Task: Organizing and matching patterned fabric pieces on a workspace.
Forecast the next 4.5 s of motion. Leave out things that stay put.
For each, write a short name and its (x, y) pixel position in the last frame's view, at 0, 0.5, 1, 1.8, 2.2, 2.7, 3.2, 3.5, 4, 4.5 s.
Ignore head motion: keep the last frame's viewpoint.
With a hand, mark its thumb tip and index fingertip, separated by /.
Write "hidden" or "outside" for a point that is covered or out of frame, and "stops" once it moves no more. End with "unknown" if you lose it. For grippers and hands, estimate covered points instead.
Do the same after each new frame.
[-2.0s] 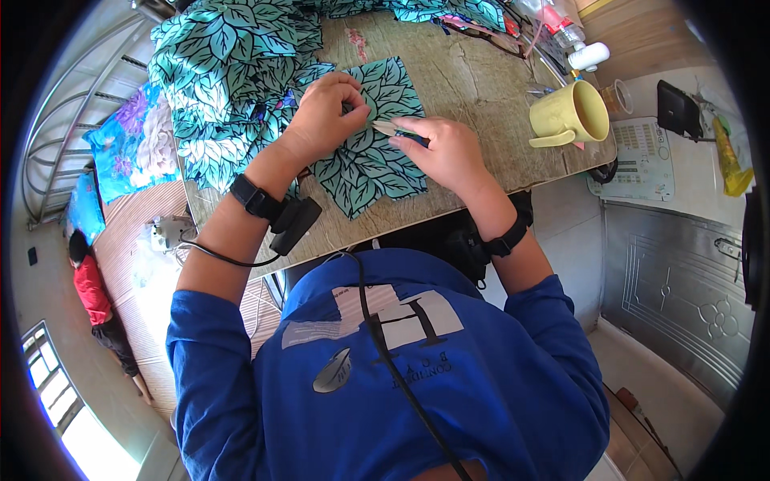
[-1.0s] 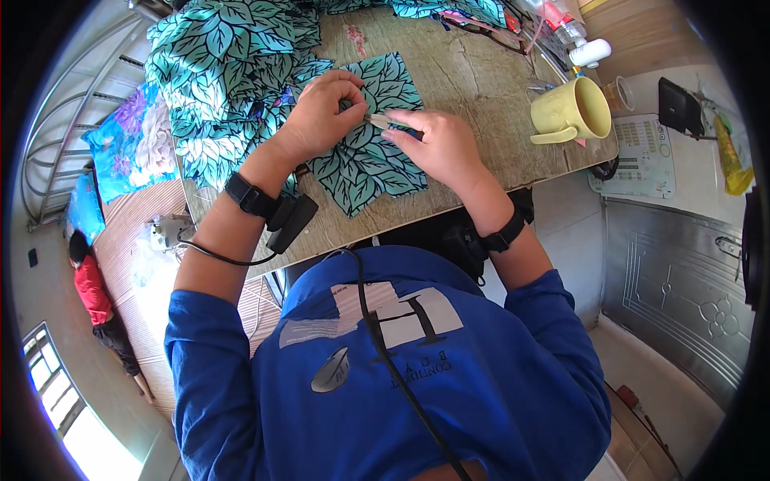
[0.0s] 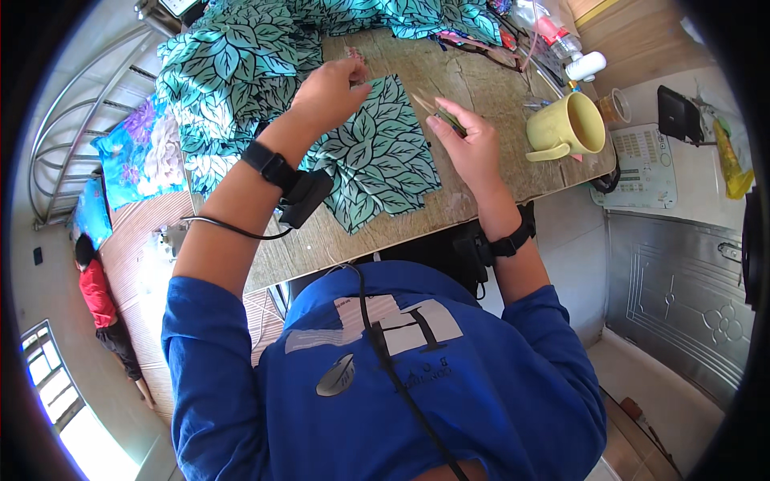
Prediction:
thread snips: (440, 114) (440, 115) (426, 125) (407, 148) (403, 147) (409, 143) (387, 151) (385, 152) (385, 153) (395, 151)
teal leaf-print fabric piece: (375, 154) (371, 126) (224, 63) stops
left hand: (366, 86)/(360, 72) (363, 71)/(354, 62) (166, 32)/(149, 24) (355, 152)/(354, 147) (341, 138)/(340, 135) (357, 152)/(353, 146) (350, 138)/(345, 138) (349, 137)/(345, 138) (352, 142)/(347, 140) (346, 150)/(350, 141)
right hand: (428, 119)/(436, 97) (429, 121)/(435, 100) (411, 132)/(418, 105) (394, 158)/(401, 130) (394, 156)/(401, 130) (396, 157)/(404, 130) (378, 165)/(383, 142) (375, 164)/(377, 142) (378, 164)/(378, 145) (388, 160)/(391, 142)

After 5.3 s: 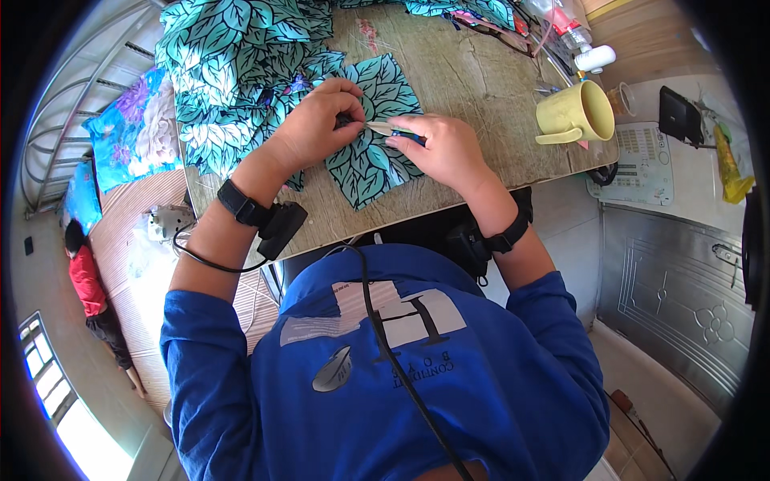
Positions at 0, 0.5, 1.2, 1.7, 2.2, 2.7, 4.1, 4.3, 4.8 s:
thread snips: (396, 132) (396, 131) (397, 132) (397, 132) (398, 133) (409, 118) (432, 129) (425, 134) (422, 136)
teal leaf-print fabric piece: (371, 133) (370, 134) (369, 133) (368, 134) (369, 134) (369, 132) (223, 10) (231, 19) (223, 30)
left hand: (356, 126)/(357, 118) (357, 124)/(358, 118) (361, 126)/(359, 119) (358, 125)/(358, 118) (362, 126)/(357, 120) (344, 91)/(343, 95) outside (165, 18)/(172, 20) (272, 51)/outside

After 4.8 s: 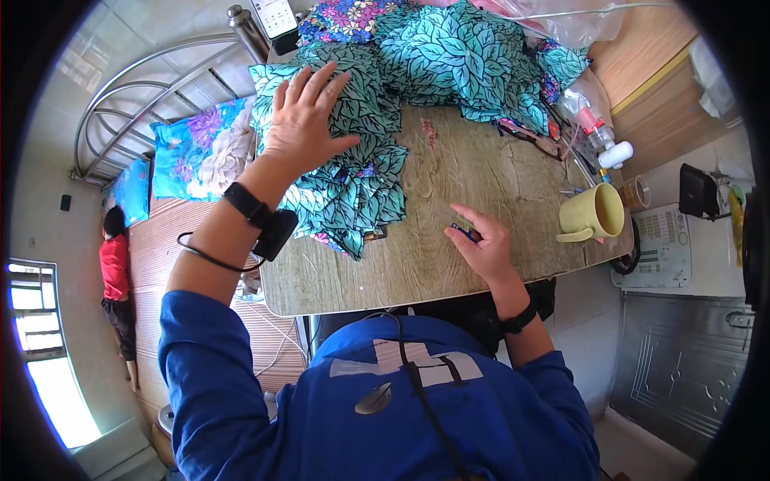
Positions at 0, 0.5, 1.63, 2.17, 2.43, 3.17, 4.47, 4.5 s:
thread snips: (462, 231) (458, 228) hidden (450, 228) (468, 286) (472, 221) (489, 209) (493, 208)
stack of floral and leaf-print fabric pieces: hidden hidden (345, 80) (296, 49) (456, 150) (433, 248) (427, 272) (427, 272)
pink and blue floral fabric piece with leaf-print backing: hidden hidden hidden hidden hidden (444, 236) (445, 199) (445, 200)
left hand: (349, 135)/(349, 72) (345, 148)/(336, 76) (308, 97)/(313, 62) (294, 7)/(297, 17) (391, 112)/(407, 122) (424, 212)/(424, 172) (446, 213)/(451, 207) (445, 211)/(450, 203)

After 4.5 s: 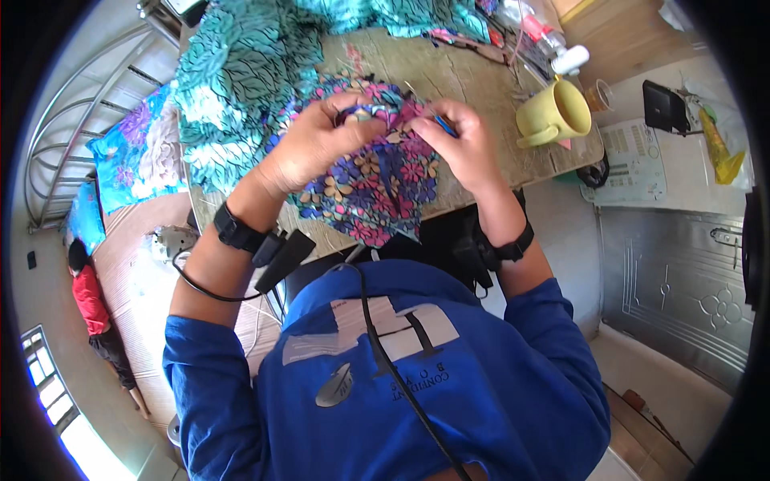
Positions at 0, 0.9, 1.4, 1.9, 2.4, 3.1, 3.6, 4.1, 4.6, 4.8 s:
thread snips: (438, 118) (414, 134) (410, 140) (420, 150) (424, 144) (408, 158) (399, 155) (395, 155) stops
pink and blue floral fabric piece with leaf-print backing: (378, 117) (367, 141) (371, 147) (378, 159) (363, 170) (364, 154) stops
left hand: (378, 127)/(384, 118) (346, 100)/(360, 90) (344, 110)/(362, 105) (361, 140)/(368, 115) (325, 132)/(330, 102) (357, 149)/(362, 135) (358, 158)/(363, 132) (358, 163)/(360, 137) stops
right hand: (410, 126)/(416, 111) (398, 145)/(379, 118) (402, 155)/(382, 136) (393, 158)/(398, 157) (399, 149)/(408, 148) (406, 175)/(407, 145) (399, 171)/(398, 145) stops

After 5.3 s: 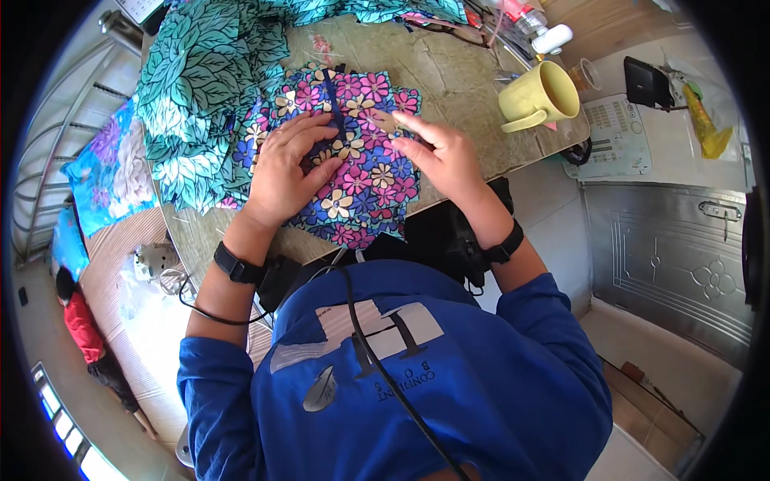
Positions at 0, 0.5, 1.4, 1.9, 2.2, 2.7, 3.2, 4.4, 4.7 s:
thread snips: (395, 125) (376, 150) (374, 149) (373, 148) (372, 149) (373, 148) (400, 127) (411, 125) (411, 126)
right hand: (395, 147)/(395, 120) (381, 167)/(374, 141) (379, 165)/(374, 142) (378, 166)/(370, 138) (376, 165)/(372, 140) (377, 165)/(369, 139) (394, 143)/(401, 113) (401, 138)/(408, 110) (401, 137)/(408, 109)

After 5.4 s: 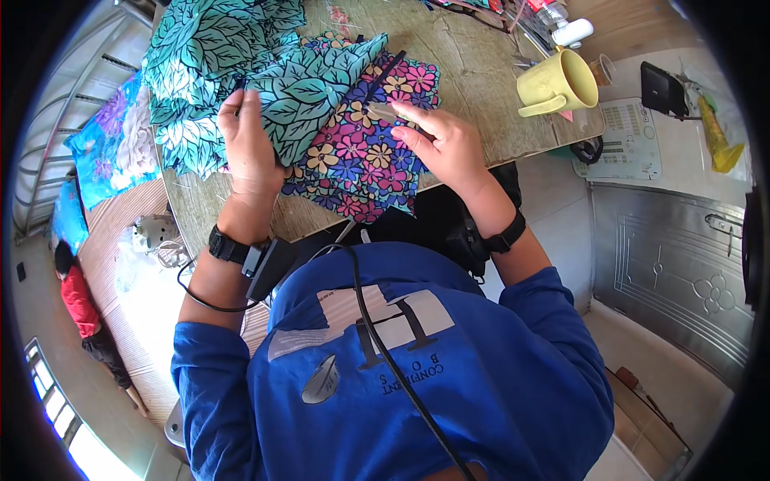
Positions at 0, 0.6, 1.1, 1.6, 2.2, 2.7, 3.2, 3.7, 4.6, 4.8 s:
thread snips: (395, 115) (395, 118) (393, 117) (391, 119) (392, 117) (393, 116) (390, 118) (403, 110) (416, 108) (415, 108)
pink and blue floral fabric piece with leaf-print backing: (310, 91) (324, 78) (326, 77) (325, 78) (325, 77) (325, 76) (325, 75) (327, 76) (352, 114) (351, 115)
left hand: (252, 92)/(246, 92) (330, 126)/(323, 110) stops
right hand: (392, 137)/(394, 107) (392, 136)/(397, 111) (390, 134)/(392, 109) (388, 134)/(390, 109) (390, 132)/(390, 107) (391, 131)/(393, 106) (387, 134)/(389, 108) (397, 126)/(402, 99) (402, 123)/(413, 95) (401, 124)/(412, 96)

